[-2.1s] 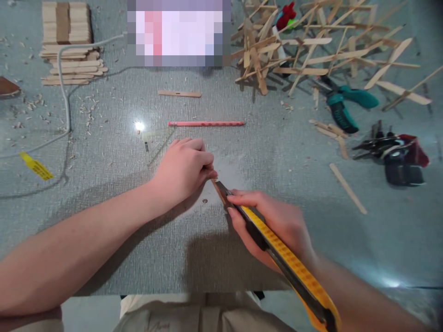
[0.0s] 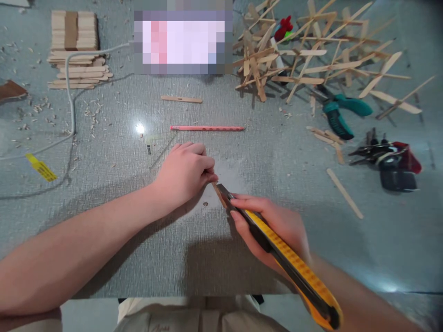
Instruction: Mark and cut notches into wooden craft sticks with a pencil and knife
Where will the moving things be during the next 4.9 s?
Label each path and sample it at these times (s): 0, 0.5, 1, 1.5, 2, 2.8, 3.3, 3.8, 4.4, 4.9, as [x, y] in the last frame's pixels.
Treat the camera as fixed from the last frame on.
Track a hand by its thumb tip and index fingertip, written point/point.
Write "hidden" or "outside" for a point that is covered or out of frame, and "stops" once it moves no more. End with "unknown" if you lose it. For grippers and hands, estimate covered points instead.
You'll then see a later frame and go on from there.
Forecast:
yellow and black utility knife: [278, 251] [276, 253] [275, 250] [278, 250] [312, 242] [269, 233] [264, 241] [265, 249] [258, 234] [260, 244]
flat wooden craft stick: [217, 190] [216, 191] [217, 192] [218, 192] [211, 190] [201, 186] [202, 187] [201, 182] stops
left hand: [214, 177]/[206, 179] [213, 177]/[206, 178] [214, 177]/[206, 178] [214, 177]/[207, 178] [216, 173]/[220, 176] [203, 203]/[221, 181] [202, 202]/[220, 181] [201, 196]/[216, 177] [197, 194]/[217, 179] [198, 191]/[216, 177]
right hand: [237, 215]/[230, 204] [237, 215]/[227, 205] [236, 215]/[227, 205] [237, 213]/[231, 204] [253, 206]/[251, 194] [231, 207]/[219, 201] [228, 208]/[213, 202] [231, 217]/[217, 211] [224, 203]/[211, 197] [226, 213]/[212, 205]

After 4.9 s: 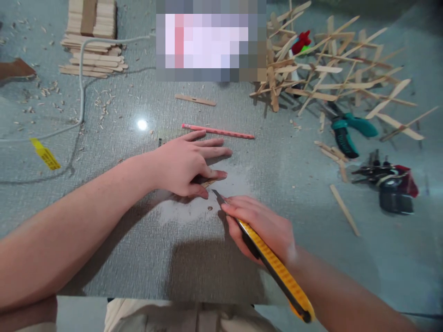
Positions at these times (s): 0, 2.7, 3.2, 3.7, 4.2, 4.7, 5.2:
yellow and black utility knife: [265, 253] [290, 226] [253, 220] [243, 220] [243, 223] stops
flat wooden craft stick: [206, 184] [220, 178] [220, 174] stops
left hand: [202, 193]/[221, 180] [214, 183]/[208, 184] [212, 184]/[213, 182] [213, 188]/[210, 189] [212, 187]/[213, 185] [212, 187]/[212, 188] [212, 187]/[210, 188]
right hand: [230, 218]/[219, 209] [298, 227]/[273, 195] [244, 226]/[240, 194] [239, 223]/[232, 194] [238, 223]/[232, 195] stops

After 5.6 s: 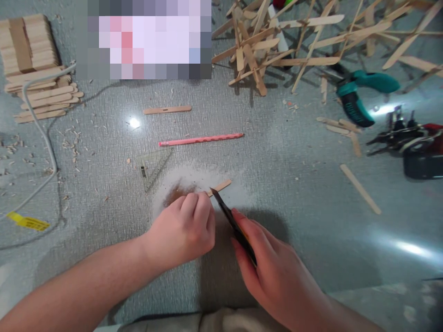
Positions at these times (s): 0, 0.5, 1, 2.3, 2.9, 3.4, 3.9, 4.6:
yellow and black utility knife: [244, 242] [235, 230] [232, 227] [276, 230] [283, 215] [268, 256] [260, 247] [258, 244]
flat wooden craft stick: [210, 193] [211, 192] [212, 191] [223, 209] [237, 223] [218, 200] stops
left hand: [204, 208]/[205, 207] [204, 207]/[206, 207] [204, 206]/[206, 201] [216, 223]/[211, 227] [223, 231]/[216, 231] [212, 210]/[208, 216] [216, 211]/[209, 218] [217, 212]/[210, 217]
right hand: [240, 239]/[228, 215] [241, 241]/[228, 215] [239, 238]/[224, 212] [270, 235]/[269, 212] [259, 220]/[272, 199] [269, 261]/[262, 236] [261, 249]/[253, 232] [260, 245]/[249, 229]

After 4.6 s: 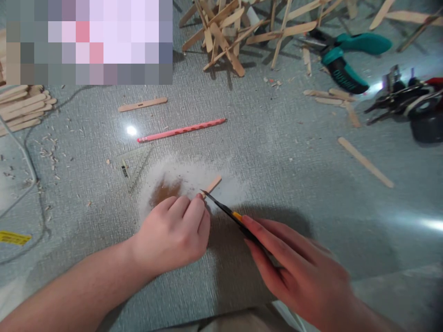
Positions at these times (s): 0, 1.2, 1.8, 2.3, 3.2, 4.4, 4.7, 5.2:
yellow and black utility knife: [252, 236] [251, 235] [246, 229] [250, 236] [233, 223] [312, 239] [273, 184] [265, 158]
flat wooden craft stick: [206, 192] [206, 192] [204, 193] [205, 192] [208, 193] [255, 240] [244, 218] [221, 217]
left hand: [203, 207]/[198, 213] [204, 208]/[199, 214] [195, 206]/[195, 220] [198, 204]/[192, 221] [196, 202]/[192, 211] [232, 254]/[233, 249] [219, 229]/[226, 226] [206, 224]/[214, 223]
right hand: [255, 237]/[240, 221] [255, 237]/[240, 214] [253, 239]/[227, 218] [254, 247]/[234, 227] [243, 237]/[230, 218] [301, 250]/[320, 221] [274, 196]/[271, 172] [202, 155]/[194, 144]

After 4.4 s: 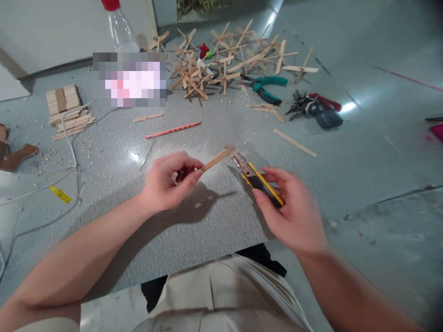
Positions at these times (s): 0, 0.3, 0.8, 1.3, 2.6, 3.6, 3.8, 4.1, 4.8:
yellow and black utility knife: [259, 182] [234, 156] [230, 142] stops
flat wooden craft stick: [211, 163] [208, 159] [197, 164] [169, 159] [93, 241] [165, 147] [169, 150] [173, 152] [176, 152]
left hand: [200, 173]/[203, 174] [196, 168]/[200, 167] [190, 170]/[195, 171] [171, 166]/[177, 162] [95, 248]/[105, 241] [168, 145]/[167, 140] [175, 153]/[174, 150] [180, 160]/[179, 154] [181, 160]/[180, 153]
right hand: [255, 192]/[261, 170] [237, 164]/[232, 149] [188, 143]/[184, 137] [154, 139]/[153, 127] unknown

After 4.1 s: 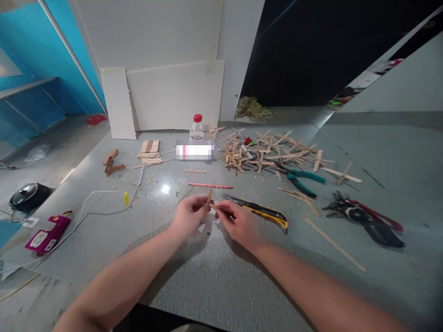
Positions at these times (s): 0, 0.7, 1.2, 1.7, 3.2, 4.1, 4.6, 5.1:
flat wooden craft stick: [209, 198] [211, 199] [212, 206] [208, 198] [216, 214] [211, 202] stops
left hand: [212, 206]/[212, 201] [212, 207]/[213, 201] [216, 210]/[215, 206] [210, 203]/[209, 199] [175, 189]/[179, 188] [214, 210]/[211, 207] [213, 211]/[212, 208] [215, 212]/[214, 212]
right hand: [215, 212]/[214, 208] [215, 212]/[214, 209] [213, 212]/[214, 209] [217, 206]/[215, 205] [222, 204]/[221, 208] [219, 218]/[216, 212] [220, 217]/[215, 211] [219, 218]/[215, 218]

